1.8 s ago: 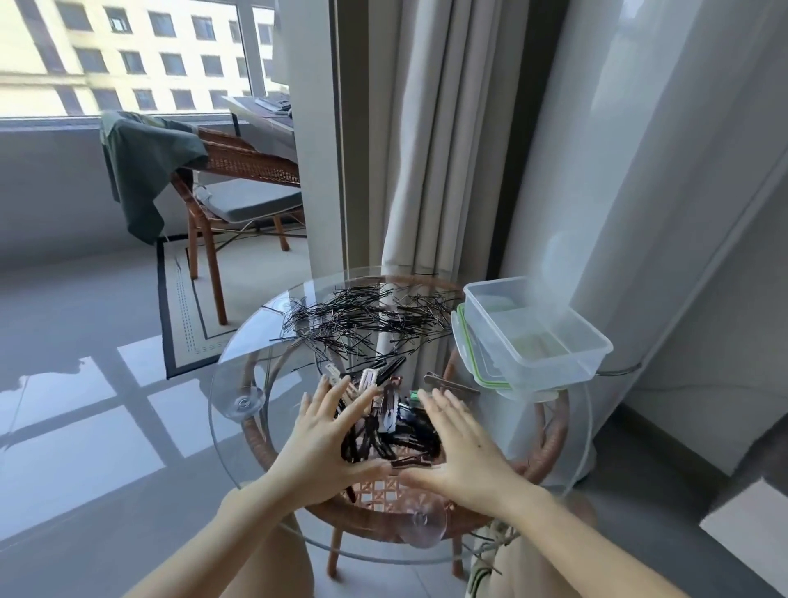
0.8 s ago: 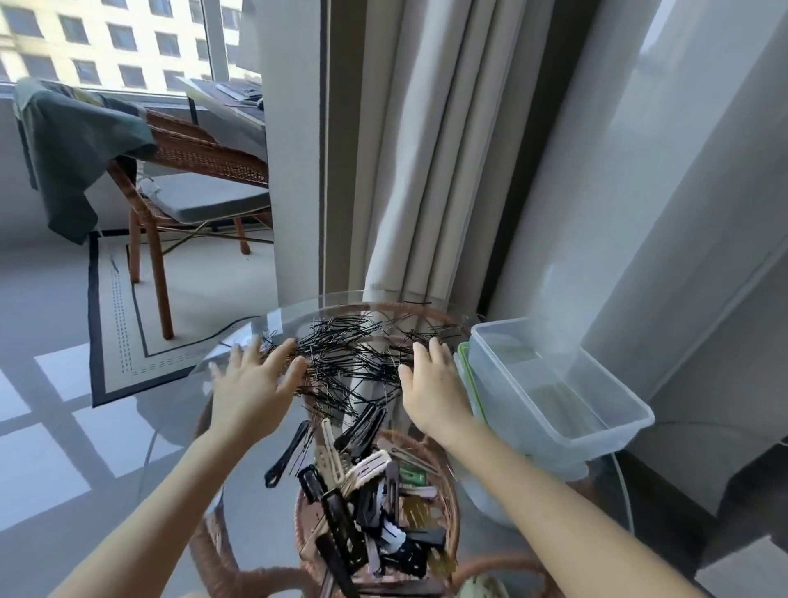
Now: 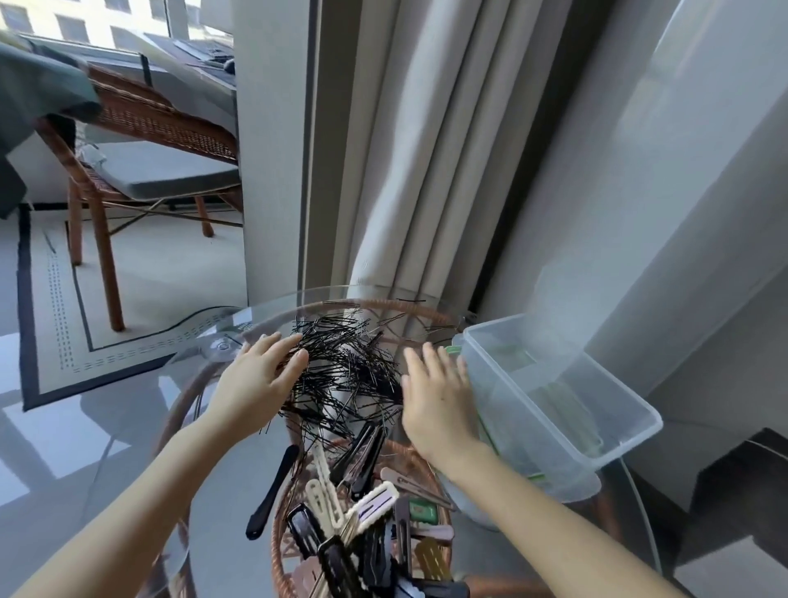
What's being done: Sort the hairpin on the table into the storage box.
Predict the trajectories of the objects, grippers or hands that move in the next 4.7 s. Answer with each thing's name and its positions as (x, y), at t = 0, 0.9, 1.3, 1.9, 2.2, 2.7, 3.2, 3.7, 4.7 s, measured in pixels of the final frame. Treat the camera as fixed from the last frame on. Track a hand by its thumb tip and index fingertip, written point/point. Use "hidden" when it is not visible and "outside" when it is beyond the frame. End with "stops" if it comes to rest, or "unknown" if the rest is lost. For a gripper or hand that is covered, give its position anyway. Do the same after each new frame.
clear plastic storage box: (560, 397) (601, 424) stops
clear lid with green seal: (495, 438) (517, 424) (517, 424) (517, 424) (517, 424) (517, 424) (517, 424) (517, 424) hidden
pile of black bobby pins: (341, 374) (333, 376) (332, 377) (332, 387) (332, 390) (340, 384) (351, 396) stops
pile of assorted hair clips: (363, 530) (363, 530) (363, 530) (363, 530) (363, 530) (363, 530) (363, 530) (350, 493) (389, 525)
white and purple hair clip: (373, 506) (373, 506) (373, 506) (373, 506) (373, 506) (373, 506) (373, 506) (381, 489) (380, 492)
left hand: (307, 352)/(304, 330) (319, 327)/(314, 311) (326, 296)/(325, 286) (351, 323)/(357, 338) (268, 333)/(268, 332) (318, 340)/(322, 355) (353, 500)/(326, 439) outside/(365, 472) outside/(386, 562)
right hand: (412, 372)/(411, 338) (379, 365)/(384, 339) (425, 300)/(436, 298) (363, 336)/(348, 328) (421, 341)/(404, 337) (369, 334)/(350, 344) (458, 536)/(427, 448) (395, 585)/(402, 470) outside/(408, 496)

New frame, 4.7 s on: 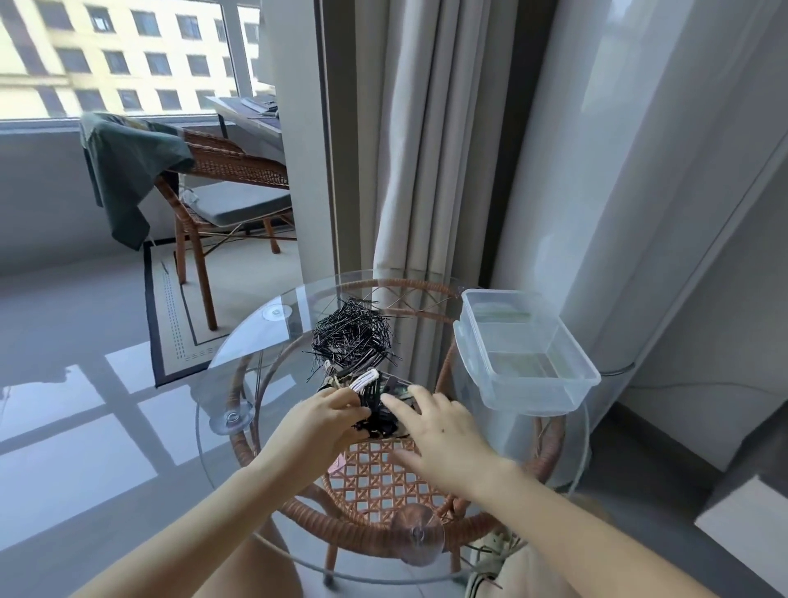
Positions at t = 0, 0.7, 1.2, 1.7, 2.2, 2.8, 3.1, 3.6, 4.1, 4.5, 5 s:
long black and cream hair clips: hidden (434, 366) (517, 368) (532, 362) (532, 362) (532, 362) (532, 362) (532, 362) hidden hidden hidden
small bunch of dark hair clips: hidden hidden (402, 396) (396, 384) (525, 311) (510, 359) (510, 359) (510, 359) hidden hidden hidden
bunch of dark slim hair clips: hidden hidden hidden hidden hidden hidden hidden (395, 417) (517, 334) (517, 360) hidden
bunch of black hair clips: hidden hidden hidden hidden hidden (383, 436) (383, 436) (332, 428) (336, 372) (438, 315) (527, 360)
left hand: (362, 446)/(370, 424) (378, 417)/(377, 399) (404, 429)/(414, 413) (412, 394)/(416, 391) (541, 288)/(541, 286) (414, 388)/(420, 353) (348, 477)/(346, 389) (351, 446)/(344, 407) (362, 378)/(357, 361) (461, 322)/(453, 317) (559, 346)/(532, 343)
right hand: (391, 443)/(385, 385) (460, 369)/(453, 356) (531, 351)/(525, 340) (510, 384)/(508, 388) (572, 371)/(568, 368) (431, 457)/(425, 390) (382, 454)/(379, 372) (404, 418)/(399, 413) (518, 342)/(525, 339) (544, 330)/(544, 325) (598, 348)/(585, 353)

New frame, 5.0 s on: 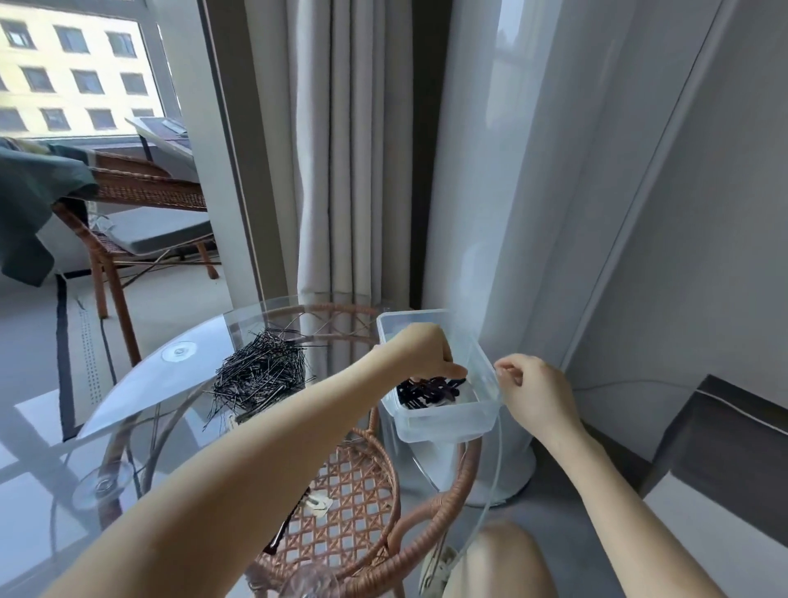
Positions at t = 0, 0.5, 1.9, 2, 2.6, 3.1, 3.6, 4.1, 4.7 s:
bunch of black and pink hair clips: (281, 516) (281, 516) (432, 368) (429, 376) (424, 383) (424, 383) (424, 383) hidden hidden
green and yellow hair clips: hidden hidden (322, 463) (322, 463) (309, 454) (309, 443) (470, 310) (409, 387) (428, 393)
beige hair clip: hidden hidden (275, 459) (275, 457) (252, 451) (246, 416) (325, 384) hidden hidden
white and purple hair clip: hidden hidden hidden hidden hidden (259, 473) (259, 473) (259, 473) (277, 456)
left hand: (466, 368)/(444, 366) (299, 385)/(304, 371) (281, 430)/(293, 414) (282, 429)/(292, 417) (263, 429)/(262, 425) (255, 388)/(255, 382) (327, 354)/(324, 357) (326, 354)/(336, 352) (251, 448)/(231, 438)
right hand: (504, 366)/(494, 372) (313, 478)/(317, 413) (431, 390)/(419, 371) (431, 399)/(418, 381) (265, 503)/(316, 438) (289, 456)/(308, 451) (455, 321)/(466, 321) (364, 371)/(375, 371) (266, 478)/(280, 462)

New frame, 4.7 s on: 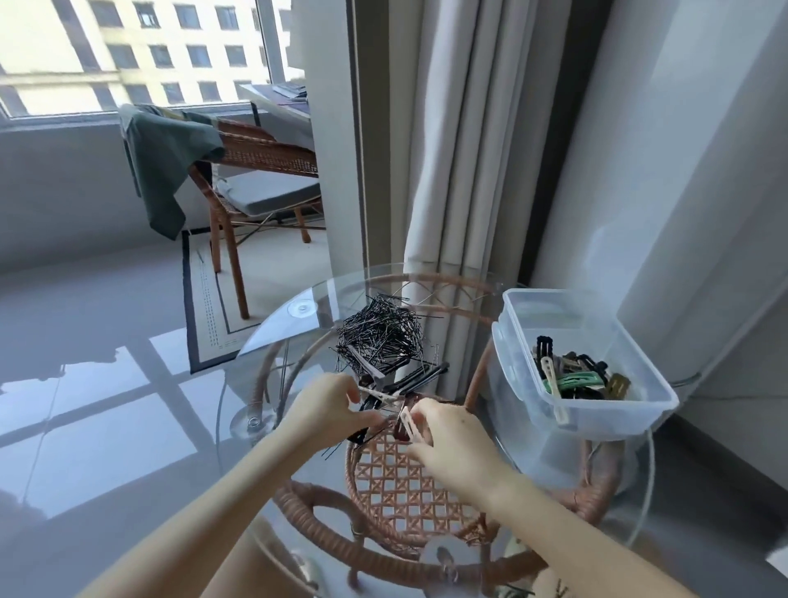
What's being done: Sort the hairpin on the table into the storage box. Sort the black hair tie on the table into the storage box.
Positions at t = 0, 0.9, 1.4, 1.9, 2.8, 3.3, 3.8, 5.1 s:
pile of black bobby pins: (380, 334) (380, 334) (380, 334) (380, 334) (380, 334) (380, 334) (380, 334) (379, 351)
white and purple hair clip: (410, 423) (445, 380) (597, 356) (596, 380) hidden hidden hidden hidden
black snap hair clip: (364, 419) hidden hidden (570, 303) hidden hidden hidden hidden
brown snap hair clip: (404, 419) (404, 419) (404, 419) (404, 419) (395, 404) (412, 382) (584, 289) hidden
long black hair clip: (421, 377) (421, 377) (421, 377) (421, 377) (369, 375) (364, 373) (469, 286) hidden
left hand: (379, 410)/(358, 397) (399, 391)/(392, 386) (386, 386)/(388, 384) (576, 299)/(557, 307) (375, 387)/(379, 360) (364, 373)/(366, 362) (451, 301)/(448, 293) (372, 282)/(375, 279)
right hand: (399, 442)/(410, 429) (454, 385)/(461, 390) (596, 372)/(606, 366) (661, 343)/(660, 353) (384, 421)/(389, 378) (389, 393)/(385, 386) (557, 277)/(552, 291) (382, 289)/(382, 284)

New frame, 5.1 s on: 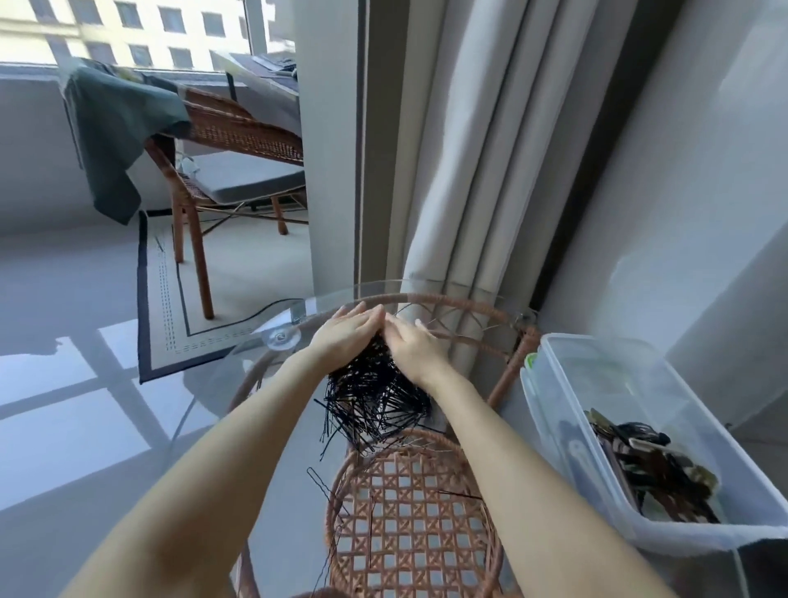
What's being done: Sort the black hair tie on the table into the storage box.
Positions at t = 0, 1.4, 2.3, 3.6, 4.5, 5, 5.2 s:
clear plastic storage box: (646, 441) (663, 441) (635, 466) stops
pile of black bobby pins: (376, 392) (397, 514) (395, 525) stops
small bunch of black bobby pins: hidden hidden hidden (564, 408) (535, 451) stops
small bunch of black bobby pins: hidden hidden hidden (336, 460) (548, 373) hidden hidden
left hand: (372, 308)/(374, 301) (362, 459)/(336, 423) (370, 596)/(324, 466) (319, 451)/(322, 465) (514, 352)/(520, 363) (531, 406)/(555, 405) (406, 347)/(420, 346)
right hand: (385, 319)/(383, 309) (578, 413)/(591, 403) outside/(442, 499) (597, 395)/(568, 375) (672, 366)/(657, 387) (686, 403)/(661, 417) (562, 421)/(519, 403)

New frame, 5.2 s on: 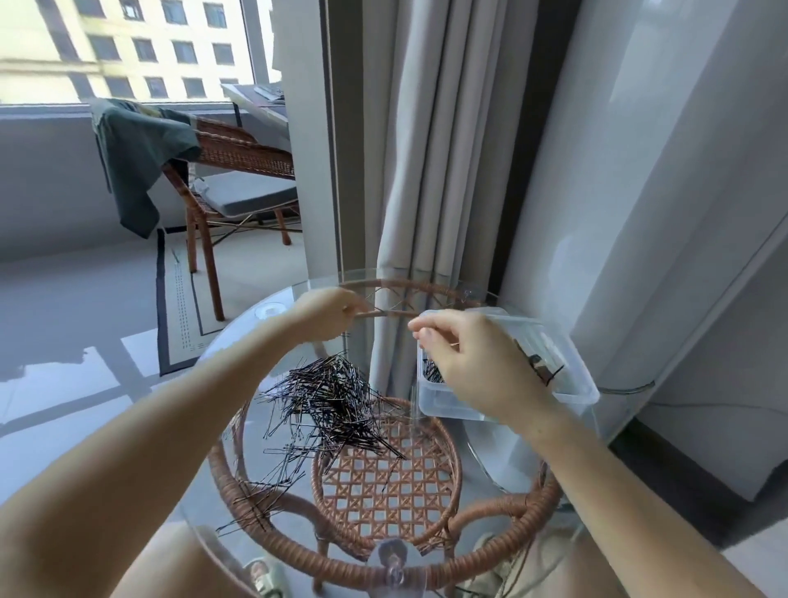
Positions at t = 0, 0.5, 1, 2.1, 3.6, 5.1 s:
pile of black bobby pins: (330, 404) (321, 423) (305, 436) (323, 432) stops
small bunch of black bobby pins: hidden hidden hidden (374, 406) (441, 365) (441, 365)
small bunch of black bobby pins: hidden hidden hidden (290, 405) (382, 317) hidden
left hand: (356, 305)/(370, 308) (331, 378)/(350, 378) (263, 550)/(279, 412) (292, 409)/(284, 402) (375, 317)/(375, 318) (376, 415)/(393, 410)
right hand: (425, 323)/(406, 319) (357, 396)/(363, 377) (351, 496)/(381, 397) (384, 395)/(385, 386) (506, 321)/(524, 353) (425, 384)/(425, 407)

